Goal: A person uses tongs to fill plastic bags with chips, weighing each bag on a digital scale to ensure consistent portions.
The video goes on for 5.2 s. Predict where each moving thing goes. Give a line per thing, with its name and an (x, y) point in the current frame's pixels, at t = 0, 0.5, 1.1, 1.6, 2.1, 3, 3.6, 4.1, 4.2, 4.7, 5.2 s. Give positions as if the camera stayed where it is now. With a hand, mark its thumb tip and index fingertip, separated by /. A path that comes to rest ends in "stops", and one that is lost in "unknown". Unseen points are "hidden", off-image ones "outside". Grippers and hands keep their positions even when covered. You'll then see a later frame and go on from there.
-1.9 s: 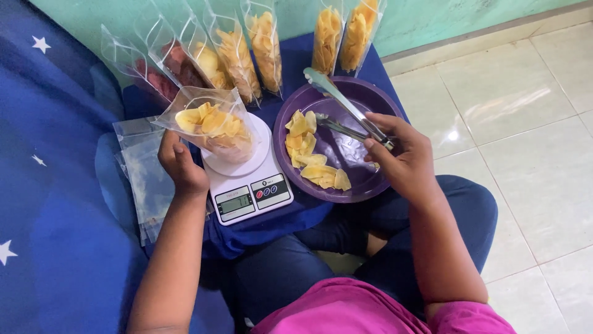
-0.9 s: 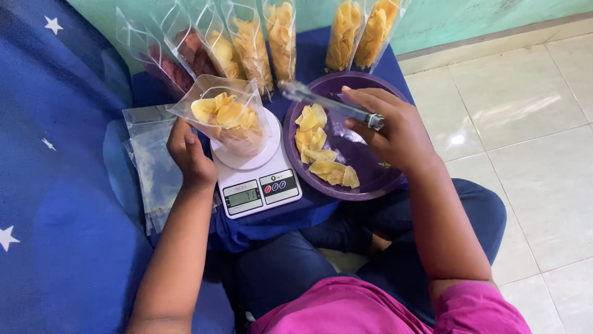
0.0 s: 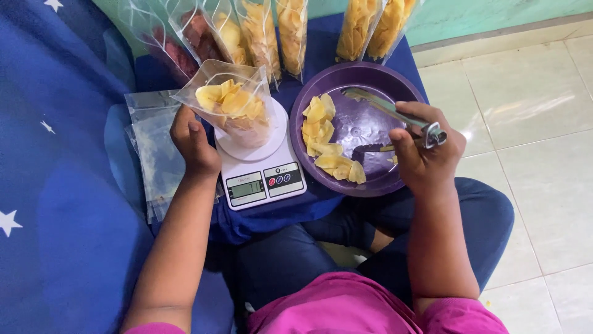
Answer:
metal tongs: (397, 119) (392, 116) (383, 110) (410, 120) (394, 112) (388, 131) (392, 158) (376, 165) (369, 165) (358, 160) (355, 157)
right hand: (387, 129)/(399, 106) (360, 105)/(390, 97) (345, 113)/(372, 103) (397, 135)/(402, 99) (382, 131)/(399, 99) (362, 149)/(381, 120) (373, 164)/(375, 141) (357, 169)/(361, 153) (351, 170)/(356, 153) (343, 163)/(345, 150) (341, 158)/(343, 153)

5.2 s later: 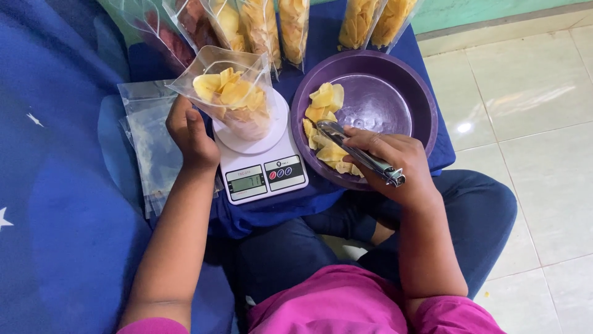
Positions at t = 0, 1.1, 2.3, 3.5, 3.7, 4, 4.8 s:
metal tongs: (359, 151) (379, 139) (436, 142) (374, 145) (389, 138) (403, 124) (383, 139)
clear plastic bag of yellow chips: (228, 92) (227, 92) (228, 93) (231, 96) (228, 99) (237, 121) (285, 56)
yellow chip slice: (321, 96) (323, 93) (314, 64) hidden hidden hidden hidden
left hand: (185, 118)/(212, 91) (186, 117)/(211, 89) (208, 135)/(209, 88) (263, 137)/(236, 106) (262, 135)/(233, 103) (275, 130)/(240, 103) (325, 96)/(300, 73)
right hand: (344, 153)/(346, 147) (358, 138)/(367, 129) (409, 168)/(462, 138) (354, 160)/(376, 120) (364, 150)/(398, 107) (388, 137)/(420, 113) (377, 198)/(392, 131)

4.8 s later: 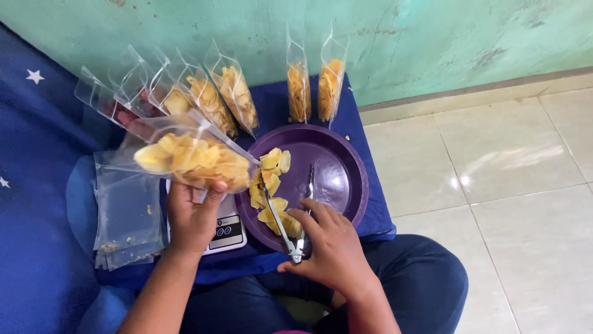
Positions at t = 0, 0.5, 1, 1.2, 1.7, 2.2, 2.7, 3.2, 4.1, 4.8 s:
metal tongs: (291, 215) (301, 225) stops
clear plastic bag of yellow chips: (190, 156) (253, 174) (297, 176) (300, 174) (308, 182) (317, 187) (320, 187) (322, 184) (305, 181) (297, 180)
left hand: (222, 186)/(209, 165) (263, 205)/(253, 179) (299, 198)/(288, 161) (298, 198)/(289, 158) (283, 182)/(282, 178) (286, 185)/(288, 184) (290, 185)/(293, 185) (292, 186)/(290, 186) (275, 179)/(274, 179) (270, 193)/(262, 187)
right hand: (277, 271)/(290, 211) (304, 231)/(314, 184) (325, 174)/(328, 179) (327, 175)/(331, 178) (337, 178)/(332, 178) (342, 181)/(340, 173) (338, 182)/(343, 182) (344, 182)/(349, 181) (339, 183)/(334, 174) (338, 189)/(339, 168)

